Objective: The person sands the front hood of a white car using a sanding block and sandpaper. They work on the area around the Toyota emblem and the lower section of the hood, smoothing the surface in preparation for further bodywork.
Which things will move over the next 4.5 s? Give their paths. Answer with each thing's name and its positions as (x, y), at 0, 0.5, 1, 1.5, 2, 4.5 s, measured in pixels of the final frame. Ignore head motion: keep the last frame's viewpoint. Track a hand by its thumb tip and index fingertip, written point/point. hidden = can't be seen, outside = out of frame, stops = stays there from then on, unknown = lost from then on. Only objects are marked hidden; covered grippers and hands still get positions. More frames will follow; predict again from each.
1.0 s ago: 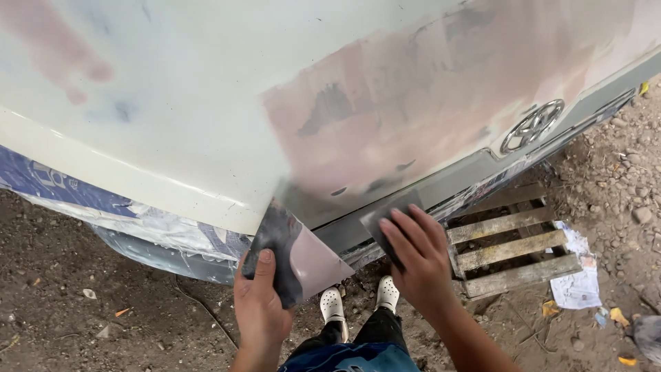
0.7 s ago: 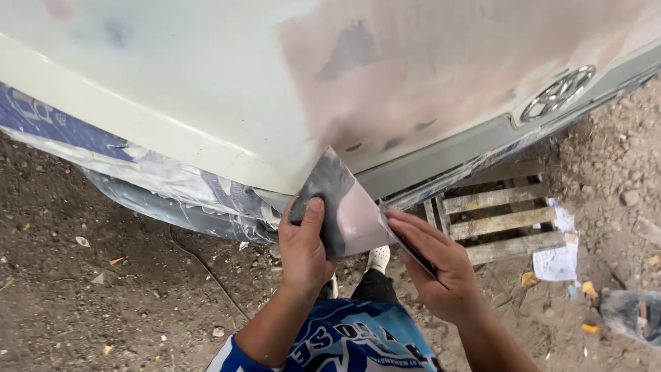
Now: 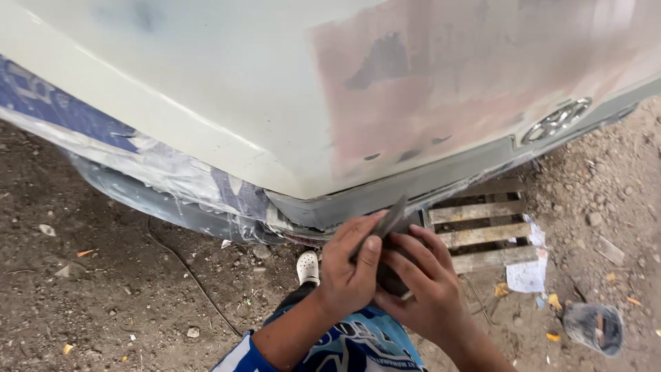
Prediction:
large metal scraper with pink body filler: (384, 225) (365, 212) (332, 212) (285, 182) (248, 203) (356, 207)
small dark rectangular putty spreader: (397, 260) (413, 252) (418, 249) (366, 234) (427, 177) (477, 251)
left hand: (377, 236)/(384, 214) (356, 225)/(362, 200) (300, 194)/(315, 179) (252, 192)/(263, 178) (206, 212)/(220, 196) (322, 187)/(332, 184)
right hand: (379, 281)/(386, 249) (398, 290)/(405, 263) (411, 274)/(410, 238) (359, 261)/(360, 231) (413, 205)/(412, 169) (520, 307)/(499, 250)

